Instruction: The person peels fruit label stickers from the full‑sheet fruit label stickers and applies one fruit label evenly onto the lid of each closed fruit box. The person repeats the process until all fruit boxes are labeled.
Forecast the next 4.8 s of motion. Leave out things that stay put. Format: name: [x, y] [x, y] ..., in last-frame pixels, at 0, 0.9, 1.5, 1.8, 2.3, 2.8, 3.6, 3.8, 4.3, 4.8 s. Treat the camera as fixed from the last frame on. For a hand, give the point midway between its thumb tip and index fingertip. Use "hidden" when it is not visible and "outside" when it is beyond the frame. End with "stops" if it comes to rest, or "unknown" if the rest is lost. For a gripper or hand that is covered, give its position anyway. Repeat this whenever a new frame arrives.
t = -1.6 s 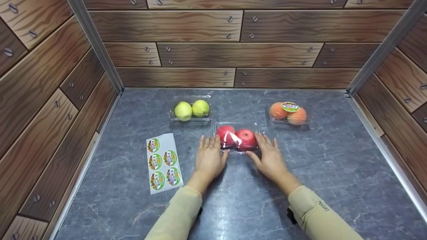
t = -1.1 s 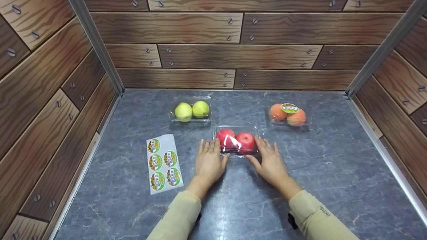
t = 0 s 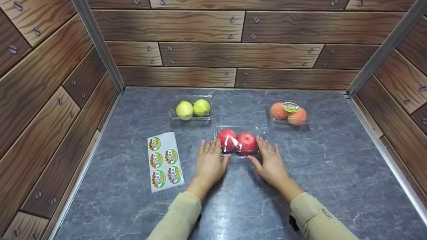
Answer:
left hand: [231, 149] [230, 148] [213, 143] [191, 138] [166, 142] [160, 150] [163, 157] [163, 157] [166, 156] [167, 156]
right hand: [257, 149] [257, 149] [253, 145] [239, 143] [201, 150] [183, 163] [181, 176] stops

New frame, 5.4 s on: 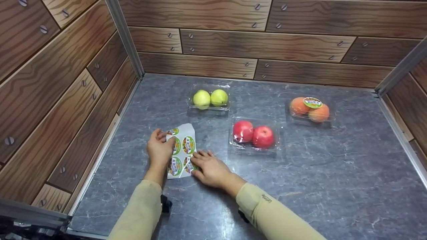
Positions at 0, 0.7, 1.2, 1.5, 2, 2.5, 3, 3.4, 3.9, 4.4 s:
white sheet of fruit label stickers: [182, 150] [182, 147] [186, 145] [193, 141] [211, 133] [223, 134] [226, 136] stops
oval green fruit label sticker: [173, 131] [174, 127] [180, 123] [189, 119] [208, 114] [224, 115] [226, 117] [226, 119] [224, 121] [223, 122]
left hand: [174, 136] [182, 140] [185, 136] [193, 133] [209, 129] [223, 130] [231, 132] [233, 133] stops

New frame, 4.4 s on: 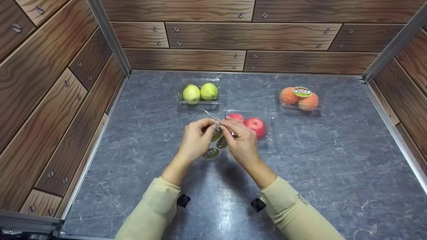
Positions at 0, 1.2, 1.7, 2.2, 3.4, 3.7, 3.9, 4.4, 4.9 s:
white sheet of fruit label stickers: [216, 133] [214, 138] [212, 138] [210, 139] [203, 135] [197, 139] [195, 139] [184, 139] [176, 138]
oval green fruit label sticker: [212, 116] hidden hidden hidden [221, 124] [226, 122] [227, 122] [231, 122] [237, 121]
left hand: [224, 128] [216, 131] [213, 132] [210, 132] [200, 135] [196, 135] [192, 135] [180, 133] [170, 132]
right hand: [226, 127] [229, 127] [231, 127] [232, 127] [235, 127] [237, 126] [239, 126] [246, 124] [254, 123]

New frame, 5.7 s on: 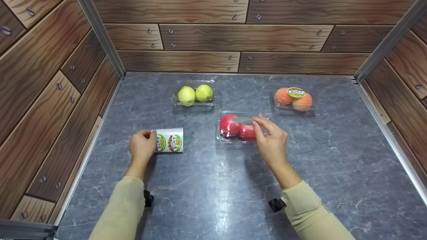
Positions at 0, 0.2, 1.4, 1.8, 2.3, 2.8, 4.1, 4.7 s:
white sheet of fruit label stickers: [168, 141] [168, 141] [168, 159] stops
left hand: [161, 135] [160, 134] [189, 118] [219, 119] [240, 126] [243, 125] [242, 124] [241, 118]

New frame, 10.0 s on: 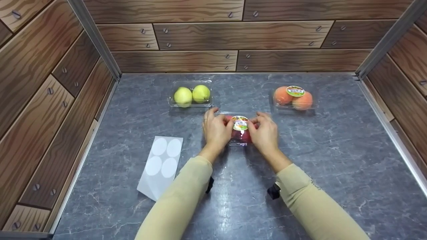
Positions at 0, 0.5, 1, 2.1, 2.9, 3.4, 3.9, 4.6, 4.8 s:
left hand: [236, 125] [236, 125] [236, 125] [234, 121] [235, 117] stops
right hand: [255, 126] [255, 126] [255, 126] [258, 122] [255, 115] [253, 117] stops

